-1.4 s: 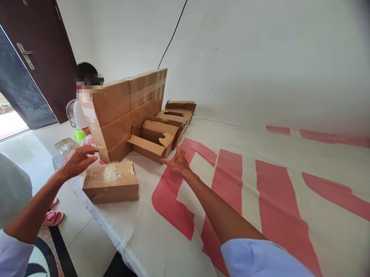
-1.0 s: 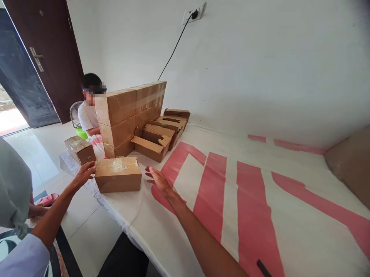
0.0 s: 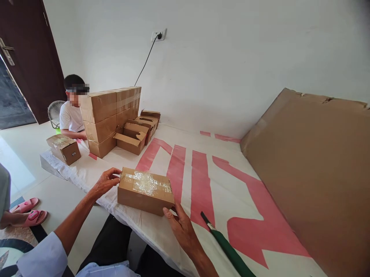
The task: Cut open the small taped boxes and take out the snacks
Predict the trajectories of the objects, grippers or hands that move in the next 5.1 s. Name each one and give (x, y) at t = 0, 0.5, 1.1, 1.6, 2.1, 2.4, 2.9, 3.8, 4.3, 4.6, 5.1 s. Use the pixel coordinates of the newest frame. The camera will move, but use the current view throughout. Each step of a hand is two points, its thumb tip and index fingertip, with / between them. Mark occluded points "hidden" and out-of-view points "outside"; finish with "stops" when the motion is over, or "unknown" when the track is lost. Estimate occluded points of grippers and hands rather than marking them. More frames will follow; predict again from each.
small taped cardboard box: (145, 192) (147, 192) (146, 192) (146, 192) (148, 195) (149, 196) (148, 197) (148, 197) (149, 199) stops
green-handled knife: (225, 246) (225, 246) (225, 246) (225, 246) (225, 246) (225, 246) (225, 246) (225, 246) (224, 242) (223, 240) (151, 197)
left hand: (122, 180)/(122, 175) (127, 182)/(122, 175) (124, 182)/(122, 179) (123, 186)/(126, 181) (126, 182)/(123, 175) (126, 182)/(124, 180) (123, 190)/(125, 183) (125, 190)/(129, 182) (126, 191)/(132, 183) (127, 191)/(130, 186) (128, 192)/(131, 187)
right hand: (165, 206)/(163, 195) (164, 206)/(166, 194) (161, 209)/(167, 194) (162, 212)/(166, 197) (162, 216)/(168, 204) (163, 216)/(171, 203) (161, 217)/(170, 204) (163, 216)/(168, 207) unknown

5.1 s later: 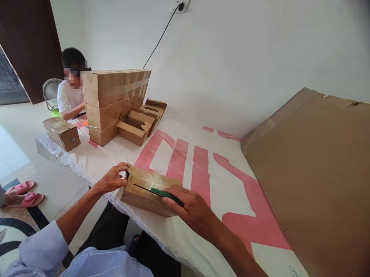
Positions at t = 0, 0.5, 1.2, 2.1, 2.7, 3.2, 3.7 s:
small taped cardboard box: (149, 192) (153, 194) (155, 199) (158, 199) (158, 199) (158, 198) (162, 203)
green-handled knife: (164, 195) (165, 182) (142, 167) (169, 188) (165, 185) (158, 183) (167, 188)
left hand: (130, 184)/(133, 178) (129, 186)/(134, 179) (131, 193)/(142, 183) (132, 193)/(142, 184) (131, 192)/(143, 183) (131, 189)/(143, 182) (133, 188)/(144, 181)
right hand: (163, 195)/(158, 196) (164, 183)/(161, 187) (139, 175)/(145, 181) (167, 191)/(172, 199) (169, 188)/(174, 196) (165, 186)/(171, 193) (171, 192)/(179, 199)

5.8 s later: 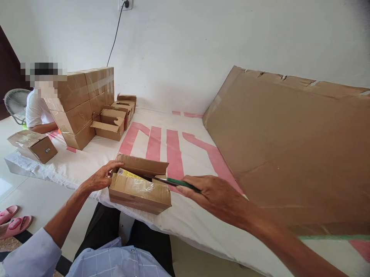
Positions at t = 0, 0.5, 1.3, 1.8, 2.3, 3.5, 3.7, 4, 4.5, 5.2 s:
small taped cardboard box: (140, 189) (138, 183) (135, 187) (126, 184) (126, 184) (121, 190) (119, 191) (117, 192) (121, 194) (121, 194)
green-handled knife: (182, 184) (200, 184) (199, 214) stops
yellow snack box: (129, 175) (129, 175) (129, 175) (129, 175) (129, 175) (129, 175) (110, 182) (106, 182) (119, 170) (129, 167)
left hand: (118, 181)/(126, 167) (119, 181)/(125, 164) (119, 189)/(122, 163) (105, 178)/(108, 162) (104, 179)/(110, 162) (105, 182)/(112, 163) (106, 182)/(112, 163) (107, 185)/(112, 163) (107, 176)/(110, 159) (114, 159)/(111, 148)
right hand: (180, 183)/(188, 196) (197, 186)/(203, 196) (150, 210)/(142, 208) (145, 186)/(139, 179) (148, 185)/(145, 180) (153, 178)/(152, 183) (135, 182)/(137, 180) (134, 181)/(133, 177) (144, 161)/(142, 156) (141, 148)/(139, 143)

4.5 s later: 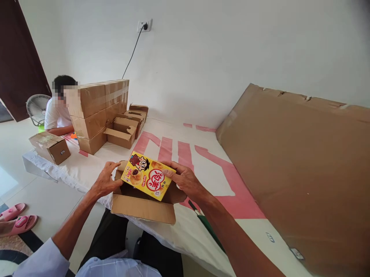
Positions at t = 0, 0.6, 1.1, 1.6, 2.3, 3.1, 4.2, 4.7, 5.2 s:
yellow snack box: (148, 175) (148, 174) (142, 161) (141, 157) (140, 157) (140, 158) (146, 161) (137, 149) (135, 144)
left hand: (120, 181)/(123, 165) (131, 165)/(127, 154) (134, 173)/(134, 164) (134, 170)/(132, 162) (134, 171)/(132, 163) (133, 171)/(132, 163) (132, 176)/(133, 163) (131, 162)/(130, 156) (130, 158)/(129, 153)
right hand: (161, 170)/(157, 165) (159, 156)/(155, 152) (147, 162)/(144, 159) (145, 157)/(143, 155) (146, 156)/(142, 155) (146, 157)/(142, 154) (148, 173)/(148, 164) (139, 157)/(140, 152) (139, 150)/(139, 145)

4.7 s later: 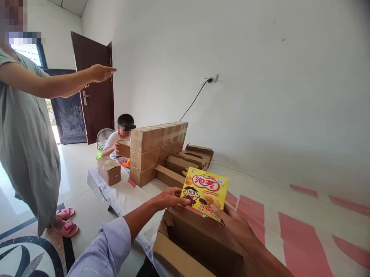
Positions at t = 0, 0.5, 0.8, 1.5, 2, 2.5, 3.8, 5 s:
small taped cardboard box: (197, 246) (197, 246) (197, 246) (197, 246) (197, 246) (210, 253) (191, 224) (201, 220)
yellow snack box: (204, 193) (202, 187) (215, 180) (212, 188) (213, 189) (198, 195) (181, 177) (181, 177)
left hand: (194, 206)/(192, 199) (193, 200)/(191, 195) (199, 192)/(195, 183) (201, 194)/(196, 190) (204, 196)/(201, 195) (193, 248)/(197, 236) (171, 239)/(176, 241) (169, 211)/(172, 212)
right hand: (205, 203)/(207, 199) (206, 195)/(206, 191) (217, 187)/(214, 181) (218, 194)/(212, 191) (218, 197)/(214, 195) (208, 205)/(206, 197) (231, 212)/(229, 220) outside/(240, 264)

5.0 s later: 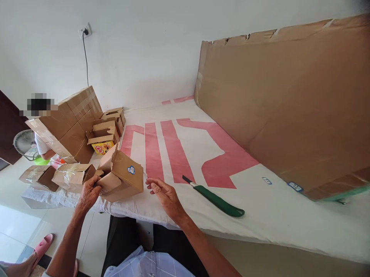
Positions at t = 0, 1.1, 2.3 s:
small taped cardboard box: (119, 175) (123, 181) (127, 188)
small blue and white sticker: (131, 170) (141, 185) (144, 186)
left hand: (98, 188)/(101, 186) (103, 195)/(104, 194) (119, 208)/(129, 197)
right hand: (151, 183)/(145, 182) (144, 186)/(138, 181) (151, 183)/(147, 186)

